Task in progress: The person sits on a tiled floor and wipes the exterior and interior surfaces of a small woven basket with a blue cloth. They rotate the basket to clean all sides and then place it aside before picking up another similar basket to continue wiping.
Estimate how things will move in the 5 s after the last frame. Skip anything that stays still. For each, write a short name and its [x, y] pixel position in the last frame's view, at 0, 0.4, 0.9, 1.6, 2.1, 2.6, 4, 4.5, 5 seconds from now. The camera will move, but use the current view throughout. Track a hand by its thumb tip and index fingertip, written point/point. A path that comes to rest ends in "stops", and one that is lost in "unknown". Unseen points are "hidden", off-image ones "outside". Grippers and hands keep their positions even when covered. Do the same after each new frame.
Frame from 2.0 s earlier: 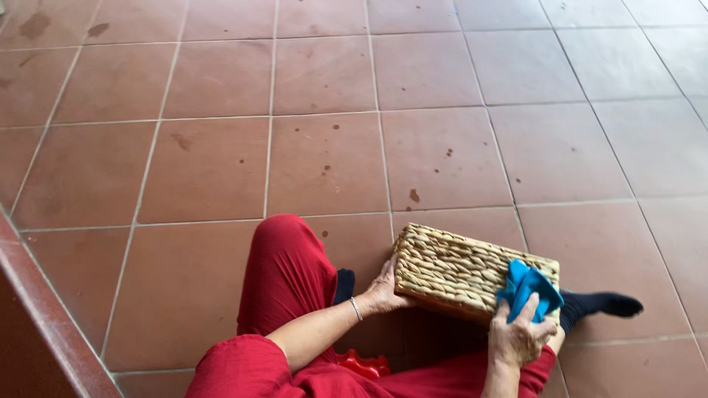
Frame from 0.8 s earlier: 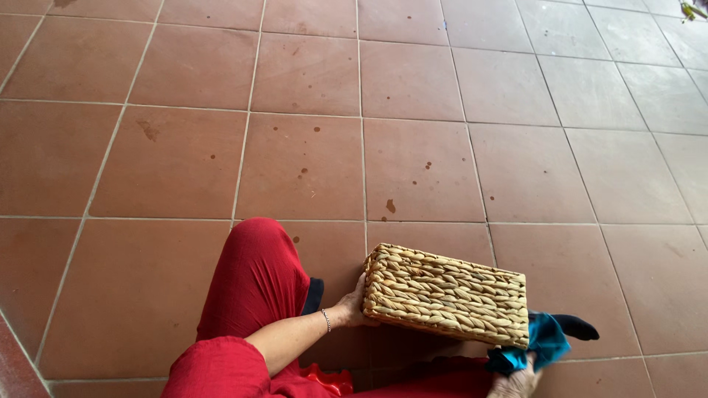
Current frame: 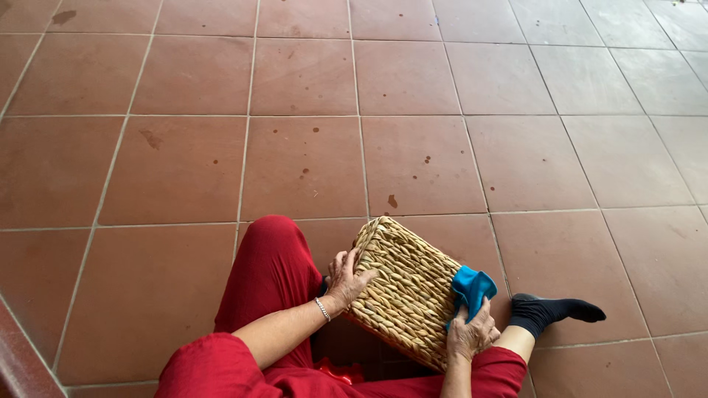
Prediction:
small woven basket: [409, 290] [426, 300] [415, 296] [405, 294] [404, 289] [404, 289] [429, 287] [441, 318] [464, 302]
blue cloth: [472, 291] [395, 272] [467, 296] [469, 315] [383, 313] [377, 330] [473, 357] [494, 273] [432, 362]
left hand: [374, 274]/[356, 250] [385, 272]/[370, 253] [387, 269]/[375, 255] [372, 267]/[354, 237] [406, 313]/[425, 329] [369, 272]/[371, 268] [385, 280]/[392, 290] [415, 295]/[416, 317] [411, 282]/[420, 313]
right hand: [463, 302]/[489, 294] [390, 296]/[406, 278] [453, 312]/[479, 300] [460, 325]/[488, 316] [404, 334]/[393, 326] [391, 344]/[391, 339] [445, 370]/[482, 360] [486, 294]/[500, 271] [426, 391]/[432, 358]

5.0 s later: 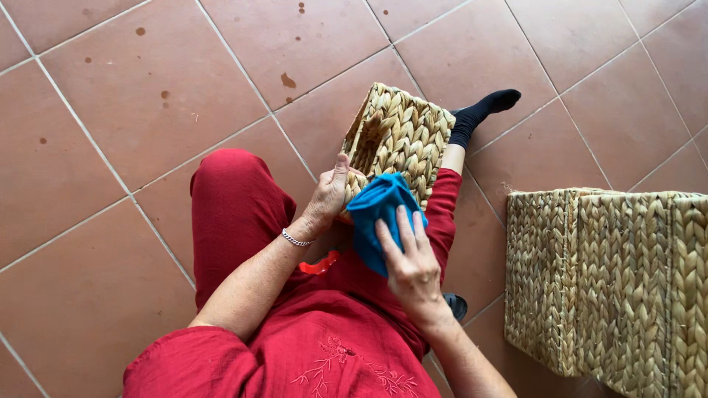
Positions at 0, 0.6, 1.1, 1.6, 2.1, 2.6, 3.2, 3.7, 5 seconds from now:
small woven basket: [396, 149] [378, 170] [391, 156] [388, 157] [386, 162] [391, 161] [372, 157] [381, 158] [390, 165]
blue cloth: [383, 217] [397, 91] [381, 243] [409, 183] [442, 93] [400, 236] [434, 135] [406, 251] [389, 154]
left hand: [340, 157]/[363, 180] [342, 156]/[357, 178] [338, 156]/[357, 177] [340, 163]/[357, 181] [341, 164]/[354, 182] [341, 162]/[356, 180] [328, 154]/[342, 175] [330, 157]/[344, 176] [349, 152]/[369, 170]
right hand: [388, 241]/[381, 214] [409, 104]/[407, 72] [400, 244]/[391, 223] [390, 216]/[408, 180] [432, 112]/[453, 80] [399, 260]/[405, 229] [415, 158]/[454, 128] [410, 264]/[423, 228] [404, 179]/[405, 145]

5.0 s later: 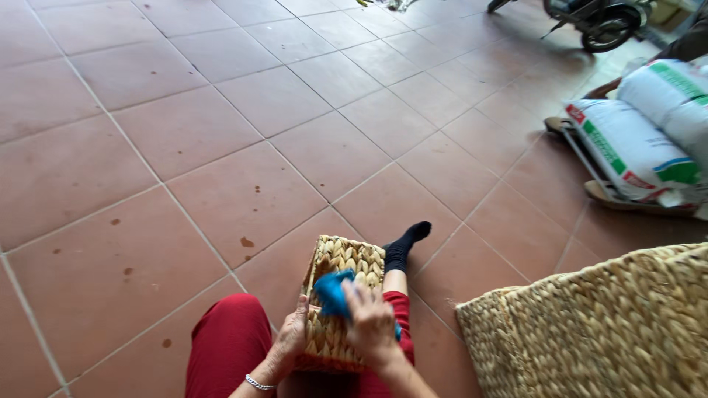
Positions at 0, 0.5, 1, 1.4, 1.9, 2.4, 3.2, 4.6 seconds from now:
small woven basket: [341, 304] [339, 306] [346, 287] [350, 298] [342, 313] [330, 343] [319, 272] [326, 317]
blue cloth: [335, 293] [331, 256] [333, 302] [358, 342] [374, 251] [386, 301] [342, 279] [335, 291]
left hand: [303, 298]/[323, 312] [311, 288]/[338, 302] [314, 290]/[339, 308] [323, 301]/[343, 317] [309, 307]/[327, 322] [306, 261]/[314, 267] [287, 287]/[294, 294] [289, 315]/[289, 336]
right hand: [351, 313]/[346, 283] [346, 266]/[343, 241] [347, 322]/[342, 291] [373, 357]/[368, 323] [380, 255]/[393, 238] [392, 299]/[410, 278] [341, 297]/[352, 270] [348, 296]/[341, 279]

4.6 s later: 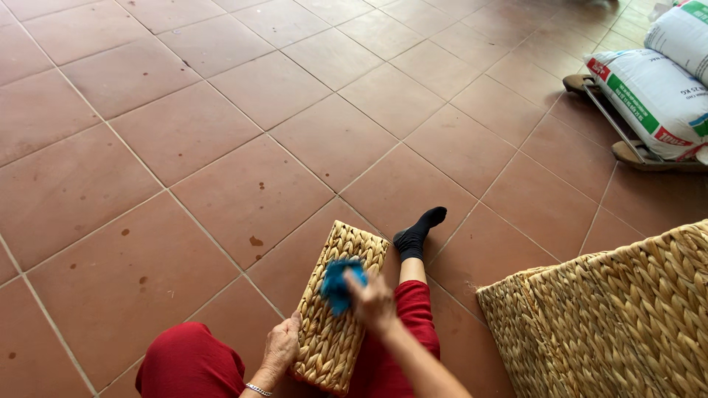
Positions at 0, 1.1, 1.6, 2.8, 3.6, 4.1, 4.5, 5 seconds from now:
blue cloth: [342, 284] [355, 247] [337, 294] [340, 265] [346, 246] [336, 299] [332, 271] [342, 246]
left hand: [298, 310]/[301, 330] [294, 307]/[294, 323] [295, 309]/[299, 330] [293, 308]/[296, 329] [299, 312]/[295, 321] [296, 306]/[297, 325] [286, 300]/[299, 319] [294, 306]/[301, 315]
right hand: [357, 288]/[347, 271] [362, 257]/[360, 242] [353, 297]/[344, 285] [348, 275]/[346, 259] [346, 264]/[351, 241] [348, 310]/[340, 292] [352, 281]/[338, 266] [356, 251]/[344, 238]

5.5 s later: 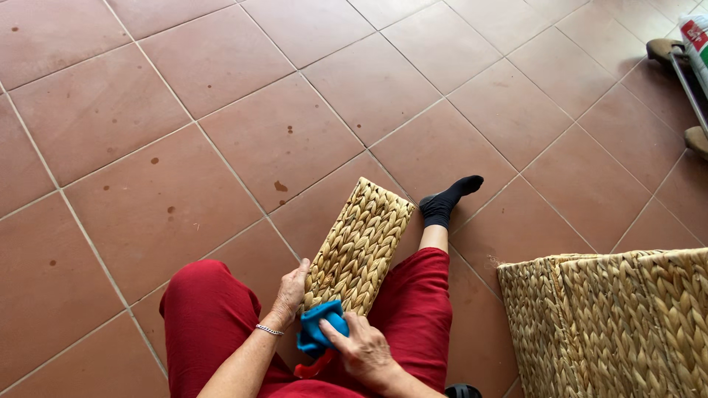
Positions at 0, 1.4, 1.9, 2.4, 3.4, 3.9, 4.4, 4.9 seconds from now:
small woven basket: [356, 252] [361, 252] [354, 261] [360, 256] [353, 263] [359, 254] [350, 267] [354, 261]
blue cloth: [321, 327] [325, 293] [389, 210] [343, 310] [388, 220] [328, 323] [360, 206] [365, 278]
left hand: [308, 259]/[318, 268] [305, 261]/[317, 271] [312, 267]/[315, 279] [314, 268]/[316, 282] [314, 269]/[315, 282] [310, 267]/[316, 282] [305, 266]/[310, 284] [314, 264]/[319, 275]
right hand: [346, 335]/[323, 316] [348, 300]/[334, 284] [394, 224]/[392, 206] [369, 312]/[348, 296] [397, 232]/[391, 216] [355, 331]/[333, 312] [370, 220]/[364, 203] [384, 289]/[372, 272]

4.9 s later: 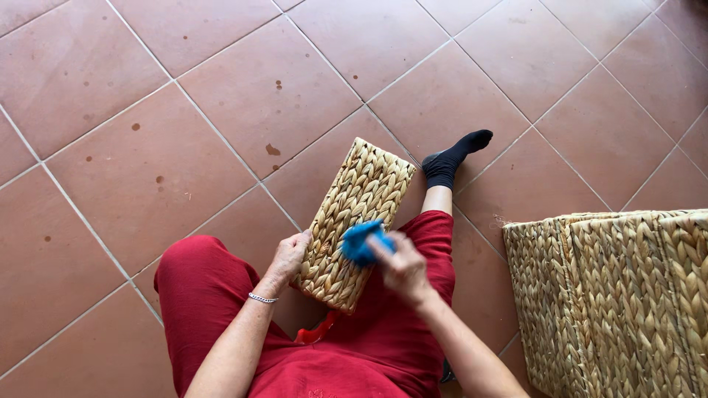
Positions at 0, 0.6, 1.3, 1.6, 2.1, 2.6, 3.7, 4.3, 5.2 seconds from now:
small woven basket: [354, 223] [358, 229] [367, 232] [369, 220] [356, 222] [343, 209] [356, 207] [352, 210] [352, 200]
blue cloth: [364, 242] [405, 233] [417, 250] [359, 252] [404, 181] [388, 178] [333, 185] [418, 160] [367, 223]
left hand: [312, 228]/[319, 239] [349, 158]/[359, 173] [329, 233]/[341, 240] [331, 229]/[338, 240] [313, 207]/[320, 225] [310, 189]/[321, 196] [305, 165]/[324, 191] [328, 175]/[338, 189] [319, 173]/[328, 183]
right hand: [384, 253]/[371, 236] [407, 222]/[405, 211] [406, 270]/[420, 240] [372, 269]/[363, 247] [392, 205]/[398, 182] [394, 196]/[390, 176] [335, 217]/[340, 186] [410, 178]/[426, 152] [394, 237]/[374, 223]

